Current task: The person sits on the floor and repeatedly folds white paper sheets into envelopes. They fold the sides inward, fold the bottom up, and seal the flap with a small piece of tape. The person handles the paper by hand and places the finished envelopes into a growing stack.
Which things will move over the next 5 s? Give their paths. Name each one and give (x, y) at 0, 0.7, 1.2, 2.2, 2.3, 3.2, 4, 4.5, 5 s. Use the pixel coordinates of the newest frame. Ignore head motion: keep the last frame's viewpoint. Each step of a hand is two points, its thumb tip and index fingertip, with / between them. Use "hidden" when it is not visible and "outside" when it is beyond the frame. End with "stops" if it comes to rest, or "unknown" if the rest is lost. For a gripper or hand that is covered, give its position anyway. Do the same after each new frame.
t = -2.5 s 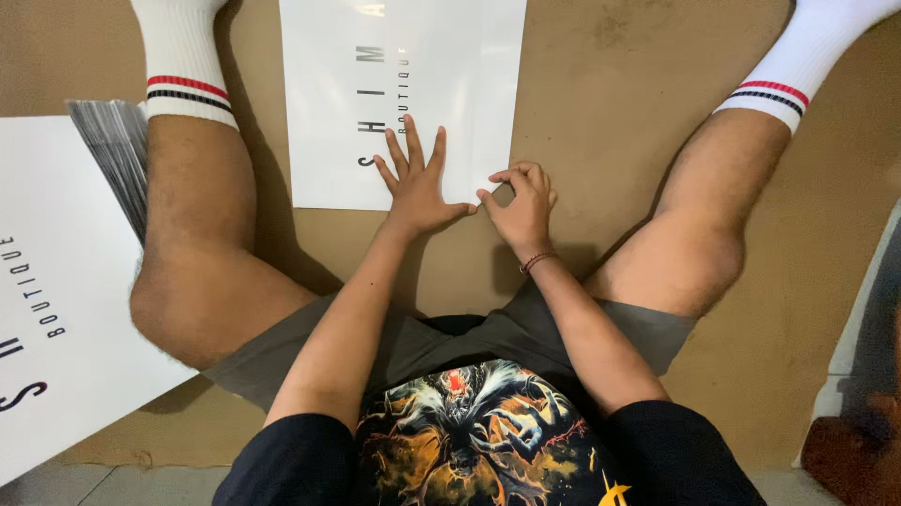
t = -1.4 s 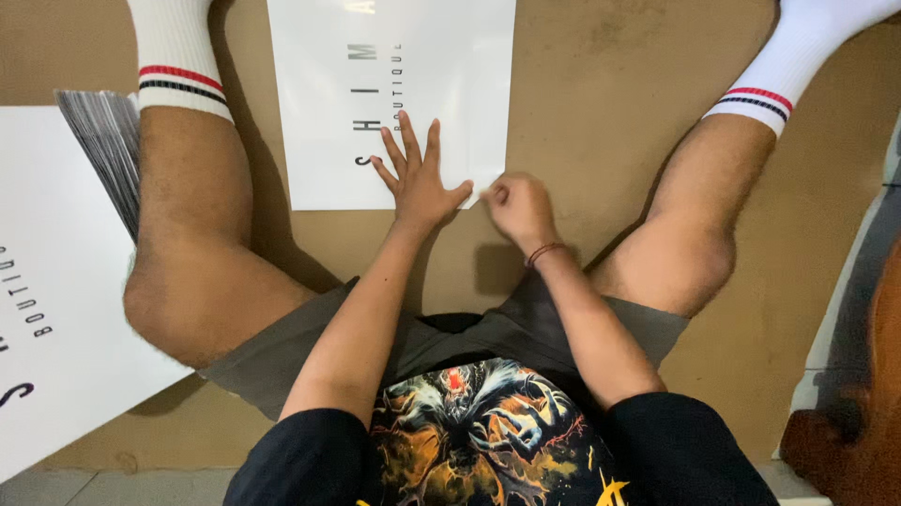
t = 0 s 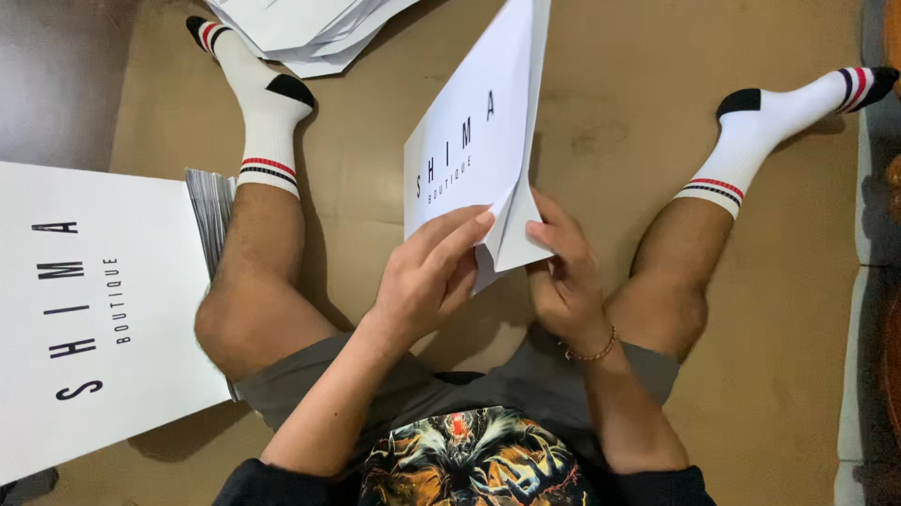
white SHIMA paper bag: (479, 148) (450, 133) (483, 154) (432, 185) (426, 182) stops
small pale green creasing tool: hidden hidden (558, 225) (558, 225) (558, 225) (558, 225) (558, 225) (558, 225) (518, 200)
left hand: (465, 250)/(490, 213) (424, 248)/(402, 240) (461, 246)/(472, 222) (435, 228)/(387, 210) (480, 234)/(453, 207) (499, 240)/(501, 214) (493, 236)/(493, 211) (495, 236)/(493, 210) (511, 254)/(491, 210)
right hand: (524, 253)/(534, 220) (512, 245)/(502, 220) (526, 239)/(516, 220) (504, 247)/(510, 242) (496, 249)/(500, 248) (527, 243)/(521, 247) (519, 239)/(512, 242) (507, 254)/(514, 243) (521, 210)/(519, 206)

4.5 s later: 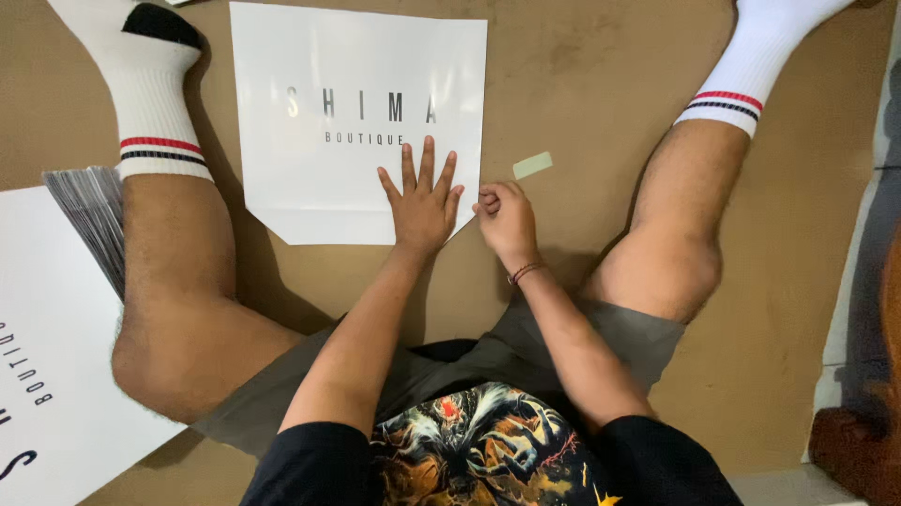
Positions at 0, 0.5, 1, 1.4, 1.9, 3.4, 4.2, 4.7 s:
white SHIMA paper bag: (360, 124) (361, 119) (361, 123) (383, 123) (412, 132) (404, 124) (417, 130) (442, 155)
small pale green creasing tool: (532, 166) (481, 142) (431, 259) (465, 266) (465, 266) (527, 115) (402, 293) (598, 159)
left hand: (461, 183)/(455, 150) (481, 202)/(453, 149) (450, 180)/(443, 149) (305, 203)/(296, 186) (336, 181)/(305, 165) (389, 156)/(372, 171) (398, 171)/(385, 181) (412, 196)/(382, 140)
right hand: (477, 202)/(484, 187) (487, 148)/(485, 143) (455, 265)/(440, 258) (502, 222)/(473, 187) (523, 153)/(549, 122) (520, 134)/(516, 135) (422, 297)/(415, 299) (602, 157)/(603, 144)

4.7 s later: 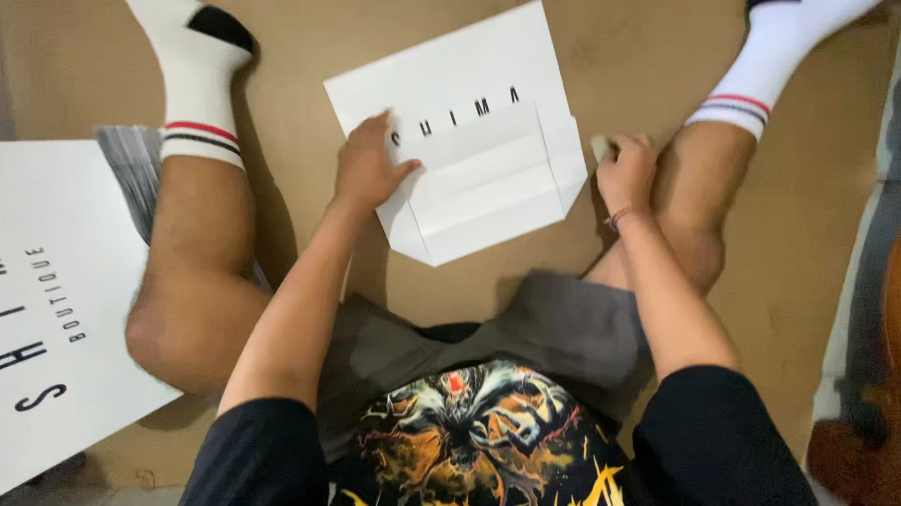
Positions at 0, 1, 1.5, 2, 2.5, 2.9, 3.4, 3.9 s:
white SHIMA paper bag: (456, 135) (437, 131) (438, 113) (444, 106) (435, 112) (409, 108) outside outside
white SHIMA paper bag: (49, 306) (49, 306) (49, 306) (49, 306) (49, 306) (49, 306) (49, 306) (10, 292)
left hand: (424, 177)/(398, 122) (398, 234)/(371, 181) (385, 196)/(375, 189) (420, 188)/(377, 150) (356, 151)/(308, 133) (338, 141)/(311, 99) (140, 73)/(46, 27) outside
right hand: (604, 149)/(606, 137) (530, 222)/(526, 180) (508, 179)/(518, 170) (462, 194)/(484, 151) (531, 178)/(527, 162) (519, 177)/(527, 125) (516, 176)/(515, 147) (369, 180)/(375, 174)

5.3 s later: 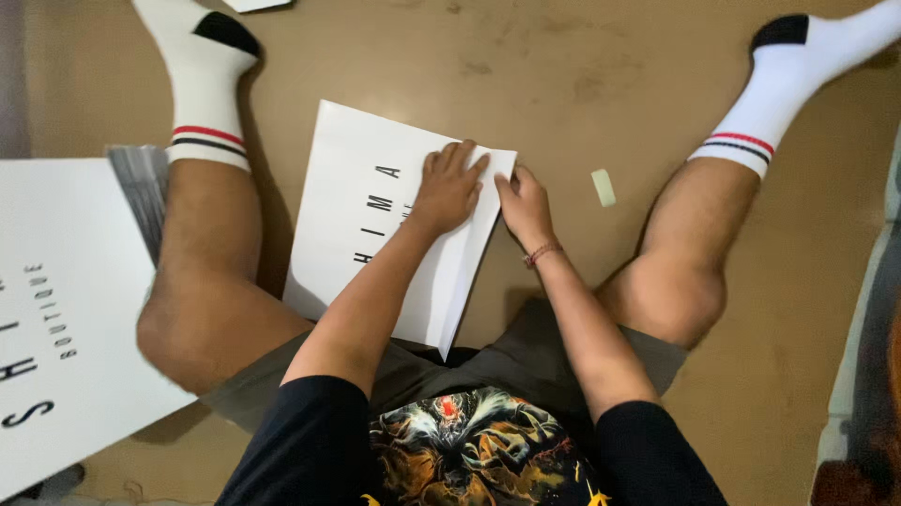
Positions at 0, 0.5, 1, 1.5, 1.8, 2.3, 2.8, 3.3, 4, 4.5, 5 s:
white SHIMA paper bag: (394, 229) (404, 232) (408, 233) (404, 227) (403, 226) (416, 216) (454, 122) (451, 167) (440, 158) (414, 136) (380, 156)
small pale green creasing tool: (602, 187) (602, 187) (602, 187) (495, 145) (529, 213) (531, 209) (532, 204) stops
left hand: (477, 187)/(487, 162) (483, 182)/(499, 160) (493, 186)/(502, 163) (498, 188)/(489, 132) (494, 193)/(492, 145) (497, 175)/(485, 142) (470, 248)/(488, 190) (399, 274)/(381, 259) (424, 277)/(425, 268) (458, 228)/(463, 180) (470, 210)/(461, 179)
right hand: (498, 179)/(508, 166) (519, 196)/(500, 176) (548, 191)/(545, 186) (507, 142)/(497, 141) (539, 208)/(526, 214) (537, 159)/(515, 161) (512, 266)/(560, 175) (529, 270)/(521, 260) (484, 278)/(475, 266) (506, 191)/(511, 191) (483, 224)/(482, 210)

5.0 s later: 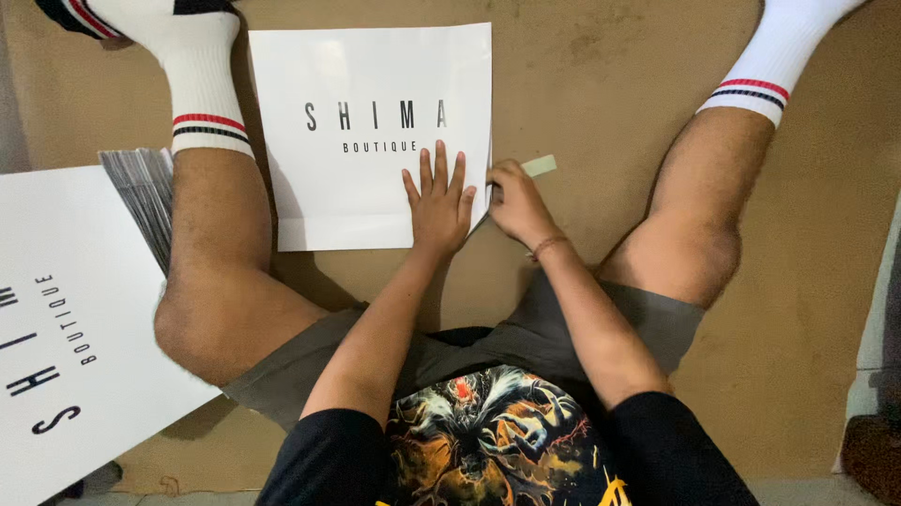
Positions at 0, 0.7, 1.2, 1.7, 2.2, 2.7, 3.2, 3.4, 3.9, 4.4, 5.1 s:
white SHIMA paper bag: (376, 136) (378, 131) (388, 110) (382, 107) (402, 103) (395, 112) (393, 112) (394, 110) (381, 106) (379, 113) (386, 106)
small pale green creasing tool: (538, 166) (539, 166) (491, 192) (497, 242) (542, 233) (542, 233) (542, 233) (534, 228) (514, 215) (469, 211) (538, 153)
left hand: (472, 185)/(460, 154) (482, 187)/(467, 152) (485, 175)/(475, 141) (333, 228)/(348, 160) (449, 212)/(469, 186) (475, 225)/(433, 144) (473, 196)/(431, 142) (473, 195)/(431, 140) (464, 187)/(421, 134) (464, 189)/(420, 135) (441, 173)/(419, 149)
right hand: (486, 200)/(484, 185) (537, 172)/(539, 150) (504, 203)/(491, 199) (502, 240)/(488, 238) (474, 202)/(500, 146) (482, 208)/(485, 196) (474, 200)/(487, 189) (487, 196)/(496, 183) (514, 223)/(515, 218) (476, 217)/(490, 225) (492, 203)/(492, 202)

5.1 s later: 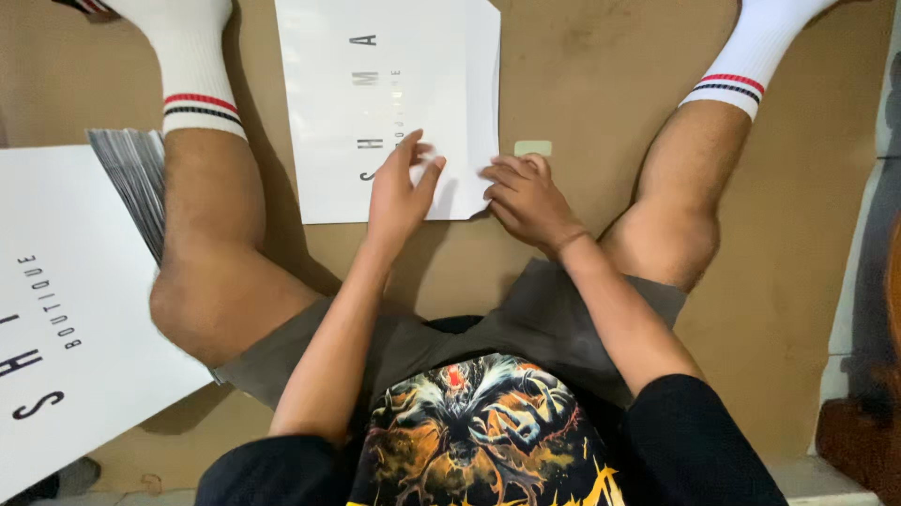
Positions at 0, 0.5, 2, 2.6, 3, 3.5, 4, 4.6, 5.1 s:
white SHIMA paper bag: (390, 101) (434, 78) (458, 97) (413, 90) (391, 104) (386, 107) (382, 102) (388, 105) (380, 99)
small pale green creasing tool: (532, 148) (532, 148) (532, 148) (532, 148) (532, 148) (532, 148) (534, 147) (481, 200) (486, 223)
left hand: (443, 168)/(421, 145) (521, 240)/(460, 139) (436, 211)/(436, 190) (453, 174)/(405, 173) (477, 165)/(461, 141) (477, 171)/(473, 140) (486, 180)/(470, 140) (475, 168)/(470, 131) (309, 156)/(293, 149)
right hand: (492, 200)/(493, 198) (539, 221)/(527, 145) (501, 197)/(495, 185) (510, 156)/(520, 163) (478, 178)/(483, 181) (483, 197)/(497, 184) (538, 157)/(529, 138) (496, 211)/(474, 197) (501, 213)/(485, 191)

